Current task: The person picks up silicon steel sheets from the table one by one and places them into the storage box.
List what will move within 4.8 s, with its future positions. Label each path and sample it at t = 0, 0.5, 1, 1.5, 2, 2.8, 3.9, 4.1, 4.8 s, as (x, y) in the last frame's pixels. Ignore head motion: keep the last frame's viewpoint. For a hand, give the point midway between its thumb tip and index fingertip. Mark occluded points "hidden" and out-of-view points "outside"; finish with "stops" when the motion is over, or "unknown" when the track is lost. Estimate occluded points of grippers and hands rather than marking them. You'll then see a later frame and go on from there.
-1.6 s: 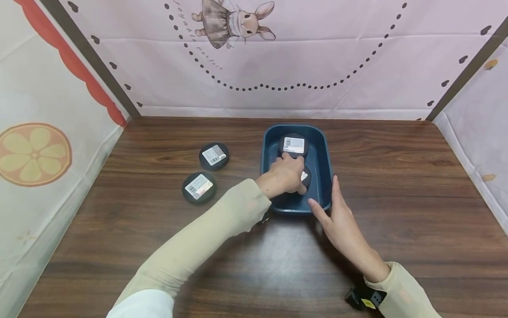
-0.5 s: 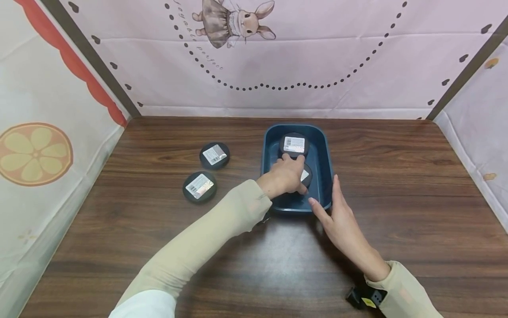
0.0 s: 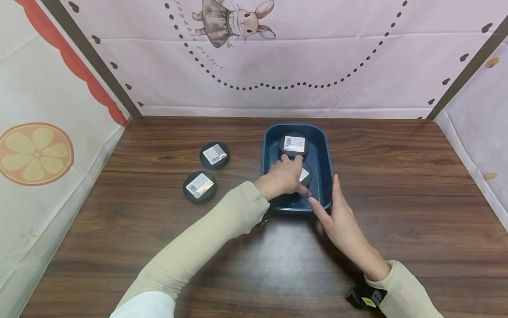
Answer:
left hand: (294, 176) (295, 172) (292, 172) (288, 172) (281, 174) (270, 178) (240, 184) (234, 185) (210, 189)

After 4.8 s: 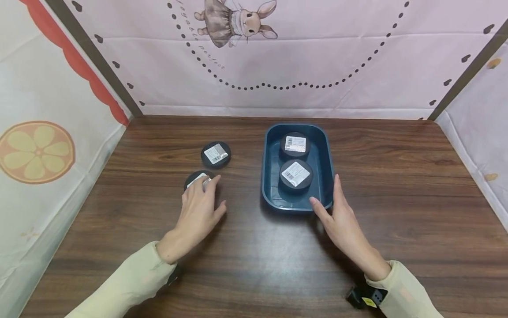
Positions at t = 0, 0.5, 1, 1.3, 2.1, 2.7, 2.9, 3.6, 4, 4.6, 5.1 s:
black round disc with white label: (200, 185) (200, 185) (202, 185) (202, 185) (203, 184) (203, 184) (203, 184) (207, 184) (214, 182) (224, 180) (231, 174)
left hand: (211, 188) (203, 189) (198, 185) (201, 185) (200, 182) (199, 182) (199, 182) (202, 183) (210, 182) (219, 179) (227, 173)

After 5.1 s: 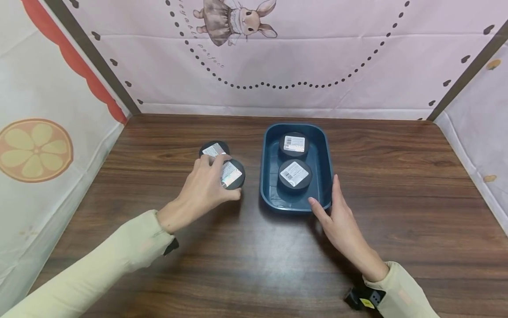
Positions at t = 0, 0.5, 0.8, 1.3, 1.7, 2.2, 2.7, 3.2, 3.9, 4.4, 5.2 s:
black round disc with white label: (229, 174) (240, 169) (247, 167) (261, 164) (271, 160) (284, 151) (292, 143) (296, 141) stops
left hand: (225, 173) (236, 168) (245, 167) (258, 164) (267, 159) (278, 151) (285, 144) (290, 142) stops

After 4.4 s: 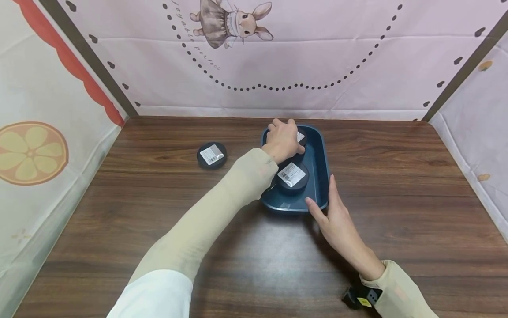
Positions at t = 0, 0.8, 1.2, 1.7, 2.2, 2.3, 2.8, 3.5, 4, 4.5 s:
left hand: (288, 140) (288, 141) (288, 140) (288, 141) (288, 142) (288, 142) (288, 142) (275, 141) (263, 139) (242, 141)

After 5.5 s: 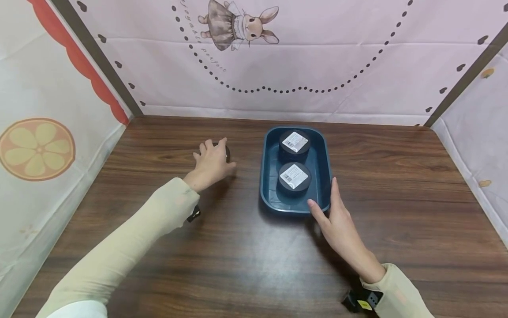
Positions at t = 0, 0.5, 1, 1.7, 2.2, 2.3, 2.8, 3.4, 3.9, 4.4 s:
black round disc with white label: (217, 155) (216, 155) (217, 154) (218, 156) (220, 155) (221, 154) (228, 153) (238, 154) (252, 159) (267, 162)
left hand: (221, 150) (218, 153) (215, 152) (215, 154) (217, 152) (217, 152) (223, 150) (234, 151) (250, 157) (265, 161)

